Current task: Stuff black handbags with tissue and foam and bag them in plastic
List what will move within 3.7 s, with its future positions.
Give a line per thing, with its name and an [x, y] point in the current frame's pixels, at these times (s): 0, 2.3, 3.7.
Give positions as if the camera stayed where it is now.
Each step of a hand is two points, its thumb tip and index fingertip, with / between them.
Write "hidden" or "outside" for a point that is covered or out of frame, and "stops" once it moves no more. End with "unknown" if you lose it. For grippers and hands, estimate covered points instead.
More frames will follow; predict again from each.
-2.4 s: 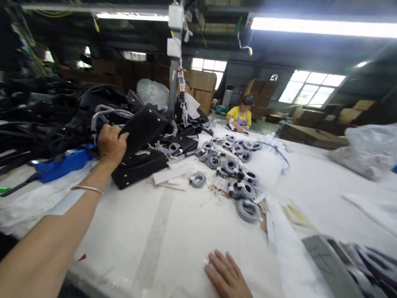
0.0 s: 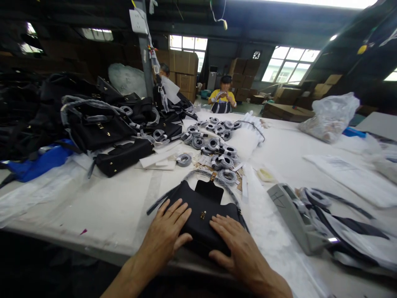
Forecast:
left hand: [188, 230]/[192, 215] [193, 237]/[202, 228] [213, 237]/[210, 212]
right hand: [215, 254]/[208, 225] [211, 237]/[204, 217] [209, 230]/[203, 210]

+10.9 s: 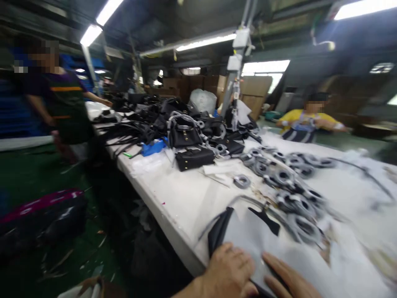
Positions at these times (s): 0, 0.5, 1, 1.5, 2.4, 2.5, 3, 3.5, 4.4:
black handbag with wrapped handle: [251, 248] [255, 250] [260, 251] [260, 251] [259, 257] stops
white foam sheet: [254, 246] [264, 249] [263, 248] [260, 248] [261, 254] [261, 254] [261, 256] [260, 254] [257, 257]
left hand: [262, 297]/[257, 268] [252, 279]/[263, 276] [242, 254]/[240, 263] [242, 265]/[249, 268] [251, 266]/[262, 270] [256, 270]/[263, 271] [256, 273]/[257, 272] [272, 293]/[267, 256] unknown
right hand: [263, 272]/[255, 255] [265, 275]/[256, 256] [271, 258]/[266, 252] [267, 269]/[259, 255] [262, 275]/[256, 263] [262, 276]/[256, 264] [259, 274]/[257, 271] [266, 279]/[255, 262] [262, 238]/[259, 241]

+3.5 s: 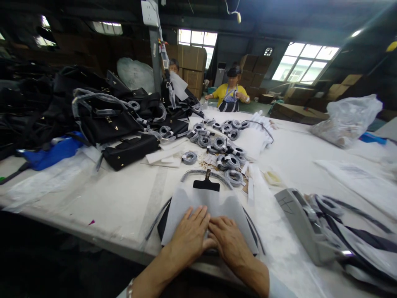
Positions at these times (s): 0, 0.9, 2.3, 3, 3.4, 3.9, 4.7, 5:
white foam sheet: [207, 218] [206, 220] [207, 224] [207, 226] [206, 229] [205, 230] [203, 227] [203, 225]
right hand: [213, 234]/[205, 226] [208, 203]/[207, 206] [207, 199]/[213, 206] [213, 193]/[221, 179] [213, 211]/[207, 207] [210, 228]/[206, 222] [206, 233]/[202, 231] [206, 232]/[203, 228]

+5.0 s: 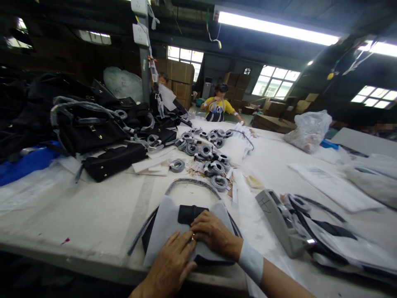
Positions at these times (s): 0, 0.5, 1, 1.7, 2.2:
left hand: [190, 258]/[198, 243] [191, 263]/[199, 248] [185, 263]/[198, 246] [193, 242]/[200, 242] [195, 248]/[199, 238]
right hand: [193, 239]/[190, 236] [193, 239]/[189, 236] [193, 237]/[194, 237] [209, 226]/[203, 226] [207, 260]/[202, 231]

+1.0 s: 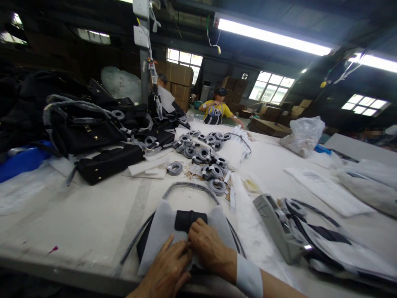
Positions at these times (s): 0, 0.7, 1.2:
left hand: [181, 271]/[195, 253] [190, 248]/[197, 248] [192, 254]/[196, 244]
right hand: [190, 242]/[192, 243] [207, 232]/[201, 232] [205, 267]/[200, 236]

